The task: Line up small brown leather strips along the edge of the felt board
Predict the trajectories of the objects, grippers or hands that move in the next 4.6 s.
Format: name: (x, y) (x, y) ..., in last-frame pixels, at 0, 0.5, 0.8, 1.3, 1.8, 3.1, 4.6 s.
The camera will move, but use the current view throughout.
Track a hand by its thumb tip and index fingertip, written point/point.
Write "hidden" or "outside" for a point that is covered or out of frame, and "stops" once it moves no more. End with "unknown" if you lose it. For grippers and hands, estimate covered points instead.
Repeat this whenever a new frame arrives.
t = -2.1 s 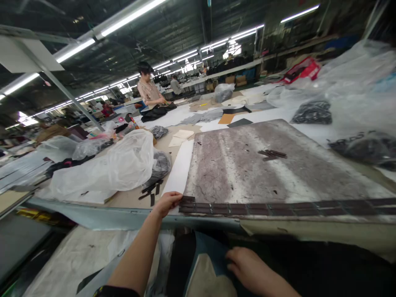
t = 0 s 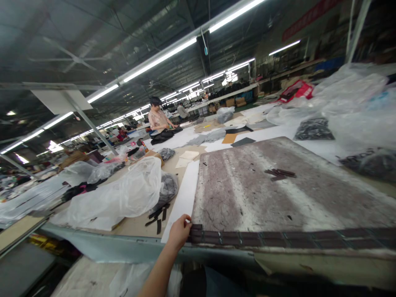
small brown leather strip: hidden hidden hidden hidden hidden (251, 186) (208, 226)
left hand: (189, 224)/(191, 222) (194, 233)/(198, 233) (205, 235)/(201, 231) (206, 233)/(202, 232) (208, 209)/(207, 207) (199, 224)/(193, 218) (202, 222)/(193, 211)

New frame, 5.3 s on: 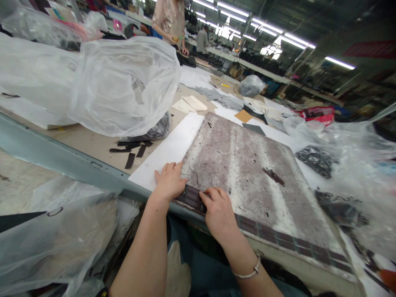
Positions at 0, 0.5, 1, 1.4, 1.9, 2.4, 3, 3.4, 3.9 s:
small brown leather strip: (192, 190) (205, 190) stops
small brown leather strip: hidden hidden (277, 177) (267, 178) (215, 196) (208, 197) (209, 196) (212, 197) (212, 198)
left hand: (186, 176)/(182, 162) (194, 184)/(193, 166) (201, 191)/(199, 168) (200, 190)/(200, 169) unknown
right hand: (207, 202)/(199, 192) (233, 188)/(227, 178) (278, 180)/(277, 179) (270, 180)/(266, 182) (222, 197)/(221, 202) (214, 197)/(215, 202) (216, 196)/(220, 197) (224, 210)/(218, 202) (272, 180)/(270, 172)

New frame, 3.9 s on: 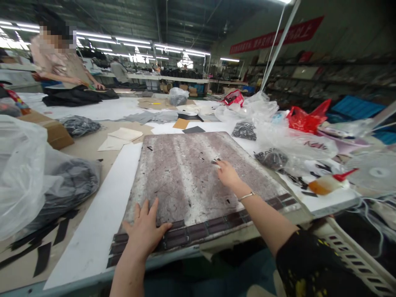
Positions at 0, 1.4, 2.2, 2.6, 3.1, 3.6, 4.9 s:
small brown leather strip: (215, 163) (190, 221) (195, 221) (198, 219) (198, 219) hidden hidden
small brown leather strip: hidden hidden hidden hidden (219, 162) (211, 216) (210, 216)
left hand: (165, 219)/(157, 199) (184, 221)/(174, 199) (185, 222)/(181, 202) (186, 222)/(195, 219) (186, 224)/(198, 221) (189, 225)/(202, 220) (189, 224)/(203, 221)
right hand: (218, 171)/(214, 165) (192, 218)/(195, 220) (213, 225)/(201, 220) (218, 183)/(215, 178) (221, 164)/(222, 165) (219, 212)/(219, 216) (214, 212)/(214, 216)

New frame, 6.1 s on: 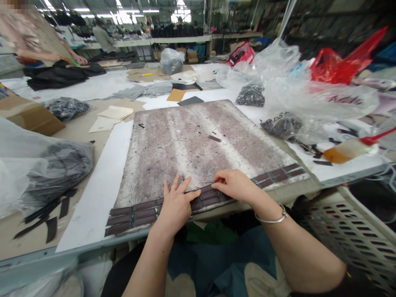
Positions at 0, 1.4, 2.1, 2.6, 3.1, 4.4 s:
small brown leather strip: (215, 139) (212, 141) (225, 182) (223, 183) (223, 183) (220, 184)
left hand: (185, 199)/(201, 192) (188, 200)/(201, 193) (195, 199)/(208, 190) (195, 198)/(207, 189) (205, 194)/(209, 187) (196, 192)/(194, 176)
right hand: (215, 184)/(216, 184) (215, 143)/(216, 143) (228, 179)/(225, 181) (229, 178)/(226, 180) (227, 179)/(223, 181) unknown

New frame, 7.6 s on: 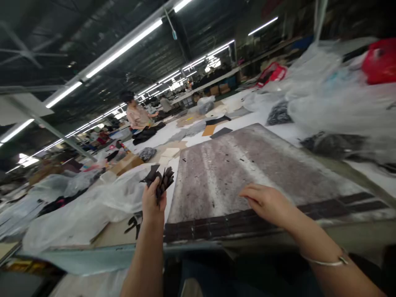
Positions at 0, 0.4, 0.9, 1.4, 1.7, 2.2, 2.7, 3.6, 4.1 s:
bunch of brown leather strips: (158, 181) (218, 174) stops
small brown leather strip: hidden hidden (202, 166) (206, 171) (225, 180) (257, 196) (262, 197) (273, 207) (271, 206)
left hand: (168, 177)/(164, 174) (218, 166)/(214, 166) (205, 170)/(204, 164) (209, 172)/(207, 169) (227, 177)/(223, 175) (256, 194)/(255, 192) (255, 196)/(256, 202) (258, 208)/(267, 214) (257, 209)/(269, 210)
right hand: (252, 197)/(240, 197) (271, 190)/(261, 190) (276, 196)/(266, 195) (283, 196)/(273, 195) (276, 195)/(268, 193) (264, 197)/(258, 195) (271, 193)/(269, 191) (282, 202)/(280, 204) (282, 202)/(279, 204)

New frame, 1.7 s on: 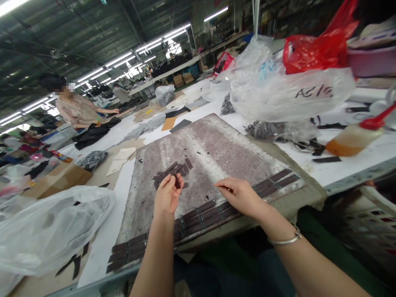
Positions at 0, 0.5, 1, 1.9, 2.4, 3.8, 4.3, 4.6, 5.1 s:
small brown leather strip: (175, 180) (199, 195) (209, 192) (220, 198) (220, 197) hidden hidden hidden (216, 199)
left hand: (175, 176)/(172, 175) (195, 195)/(195, 192) (201, 194)/(204, 199) (207, 204)/(215, 207) (206, 205)/(217, 202) (210, 214)/(215, 206) (211, 213)/(215, 208) (210, 215)/(215, 207) (185, 191)/(189, 186)
right hand: (220, 188)/(213, 187) (204, 196)/(202, 193) (214, 188)/(215, 185) (227, 192)/(227, 194) (228, 192)/(226, 194) unknown

